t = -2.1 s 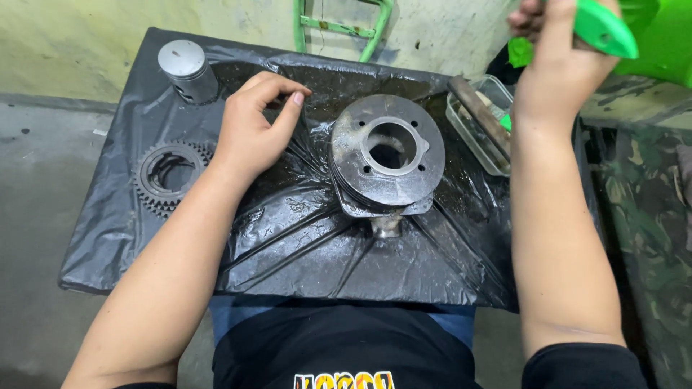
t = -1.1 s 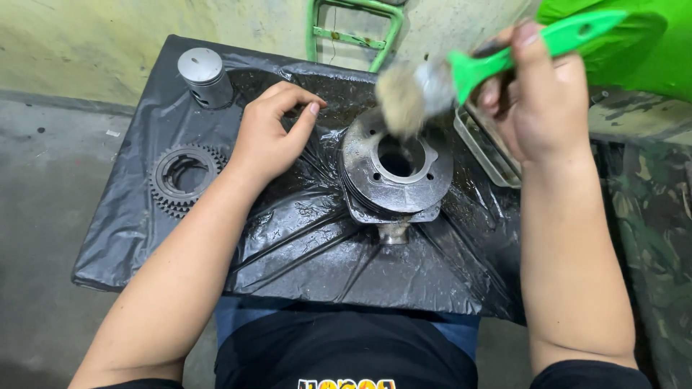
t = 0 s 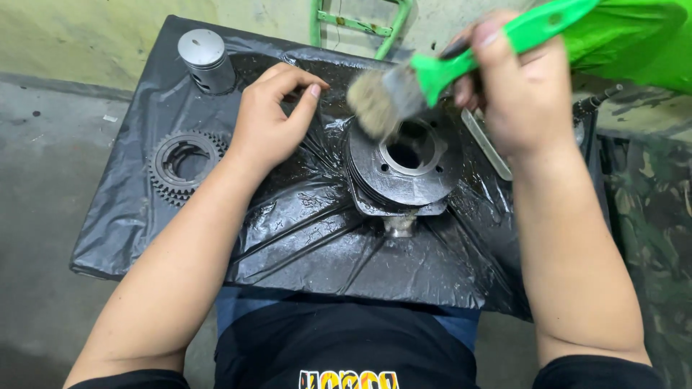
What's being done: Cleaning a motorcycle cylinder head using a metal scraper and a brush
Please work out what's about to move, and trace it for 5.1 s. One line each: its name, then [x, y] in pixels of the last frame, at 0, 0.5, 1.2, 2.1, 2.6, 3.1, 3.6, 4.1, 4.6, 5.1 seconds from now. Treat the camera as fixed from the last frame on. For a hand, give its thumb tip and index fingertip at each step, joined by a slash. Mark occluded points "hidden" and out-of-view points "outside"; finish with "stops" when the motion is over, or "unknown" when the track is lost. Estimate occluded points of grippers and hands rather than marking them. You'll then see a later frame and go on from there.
green brush with dirty bristles: [465, 63] [515, 32] [504, 51] [530, 198] [565, 210] [595, 179] [548, 157] [499, 61] [432, 60] [508, 36]
left hand: [313, 88]/[324, 89] [314, 88]/[324, 89] [315, 87]/[325, 87] [313, 90]/[319, 69] [314, 90]/[319, 70] [314, 90]/[323, 75] [318, 91]/[325, 79] stops
right hand: [482, 27]/[460, 48] [525, 1]/[509, 32] [514, 19]/[500, 55] [554, 179]/[527, 187] [588, 190]/[559, 196] [651, 156]/[607, 174] [589, 136]/[556, 145] [515, 55]/[512, 53] [434, 44]/[427, 66] [544, 2]/[515, 10]

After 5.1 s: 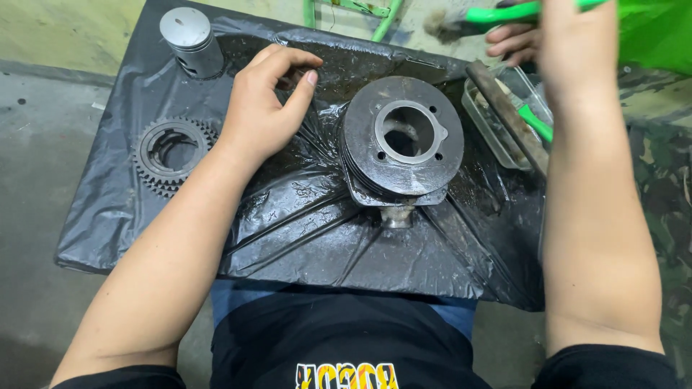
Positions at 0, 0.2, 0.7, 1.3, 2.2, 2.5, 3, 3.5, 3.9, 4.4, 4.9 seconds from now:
green brush with dirty bristles: [514, 13] [572, 7] [569, 33] [508, 41] [455, 234] [550, 219] [547, 218] [553, 221] [446, 254] [451, 249] [508, 280]
right hand: outside outside outside/[579, 18] [528, 1]/[490, 26] [477, 258]/[447, 228] [554, 228]/[539, 206] [545, 228]/[543, 215] [538, 227]/[536, 223] [434, 276]/[432, 253] [448, 267]/[435, 248] [516, 295]/[497, 275]

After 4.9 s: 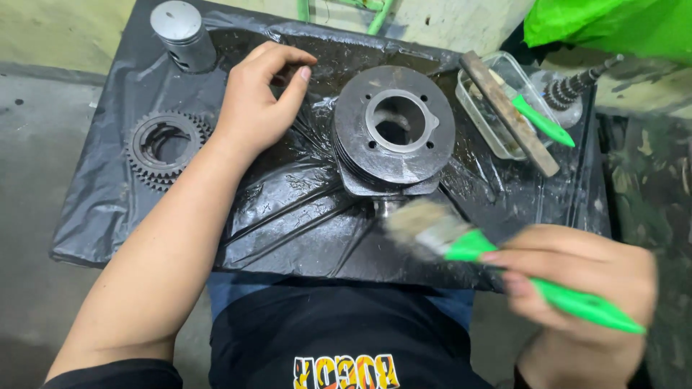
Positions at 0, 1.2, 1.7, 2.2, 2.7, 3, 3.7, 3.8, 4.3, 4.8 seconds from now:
green brush with dirty bristles: [497, 263] [532, 219] [600, 217] [602, 181] [584, 182] stops
green brush with pale bristles: [526, 109] [526, 109] [526, 109] [526, 109] [526, 109] [543, 103] [560, 84] [571, 74] [602, 39] [457, 52]
right hand: [508, 280]/[489, 261] [526, 233]/[515, 224] [599, 198]/[602, 197] [587, 138]/[605, 159] [548, 135]/[564, 120] [565, 127]/[584, 112] [564, 67]/[582, 69] [579, 58]/[591, 61] [652, 20]/[669, 15] [487, 42]/[503, 29]

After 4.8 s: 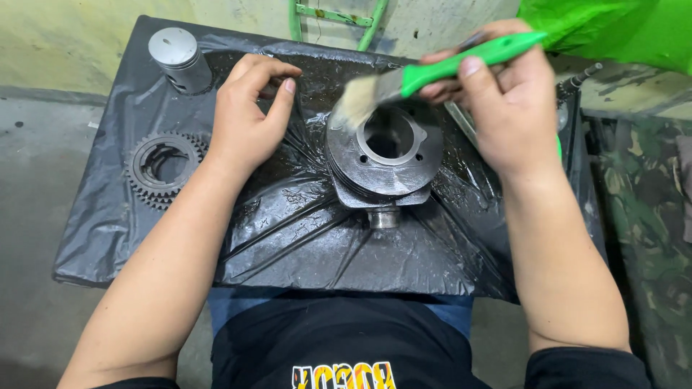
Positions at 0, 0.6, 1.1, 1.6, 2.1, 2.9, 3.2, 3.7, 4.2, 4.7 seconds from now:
green brush with pale bristles: [438, 71] [459, 136] [460, 72] [551, 75] [556, 141] stops
flat rusty metal scraper: [463, 120] [463, 120] [463, 120] [463, 120] [463, 120] [584, 100] [568, 130] [608, 103] [483, 125] [510, 131]
left hand: [288, 83]/[298, 75] [291, 86]/[302, 77] [291, 83]/[303, 77] [290, 83]/[301, 76] [294, 86]/[306, 81] [294, 86]/[306, 80] [295, 85]/[305, 81] [295, 84]/[307, 81] [297, 88]/[307, 84] [306, 92]/[317, 88]
right hand: [466, 60]/[479, 48] [505, 106]/[501, 93] [484, 58]/[496, 56] [566, 63]/[590, 62] [524, 116]/[540, 112] [564, 144]/[602, 136] [547, 172]/[565, 173] [586, 129]/[605, 123] [449, 112]/[483, 105] [473, 103]/[495, 106]

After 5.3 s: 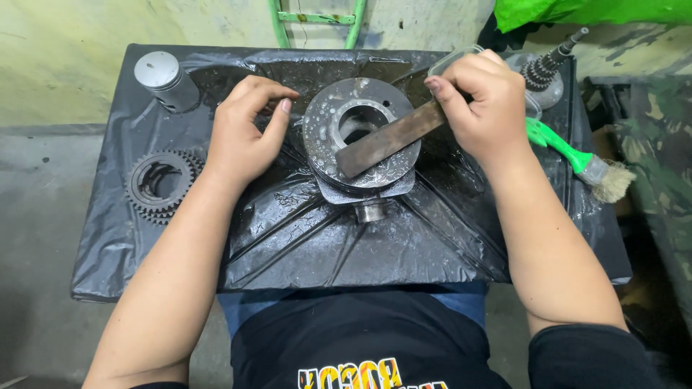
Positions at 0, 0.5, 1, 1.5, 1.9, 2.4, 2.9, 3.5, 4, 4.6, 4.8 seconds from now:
flat rusty metal scraper: [416, 125] [409, 125] [404, 104] [404, 99] [399, 111] [401, 110] [406, 117] [419, 96] [408, 126] [420, 110] [404, 126]
left hand: [284, 103]/[295, 97] [285, 105]/[296, 100] [282, 107]/[297, 103] [284, 107]/[296, 101] [279, 105]/[294, 99] [280, 105]/[295, 99] [280, 104]/[293, 98] [283, 107]/[296, 102] [281, 104]/[294, 96] [315, 183]/[314, 83] [325, 185]/[320, 88]
right hand: [430, 76]/[445, 101] [414, 116]/[425, 108] [410, 92]/[416, 99] [408, 90]/[411, 90] [411, 101]/[386, 87] [412, 102]/[395, 86] [394, 131]/[413, 109] [415, 98]/[428, 82] [408, 126]/[412, 116] [418, 97]/[426, 96] [401, 119]/[410, 114]

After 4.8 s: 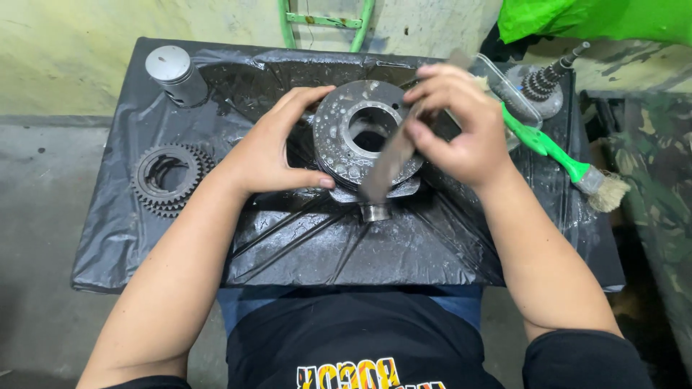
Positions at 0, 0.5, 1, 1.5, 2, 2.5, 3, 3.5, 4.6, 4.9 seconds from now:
flat rusty metal scraper: [412, 130] [414, 140] [433, 116] [441, 98] [437, 100] [419, 135] [421, 144] [430, 122] [421, 138] [441, 101]
right hand: [410, 122]/[418, 118] [412, 137]/[424, 131] [435, 98]/[441, 105] [442, 83]/[454, 92] [438, 84]/[452, 95] [411, 127]/[422, 125] [404, 137]/[425, 132] [424, 108]/[439, 112] [408, 130]/[429, 128] [436, 84]/[455, 96]

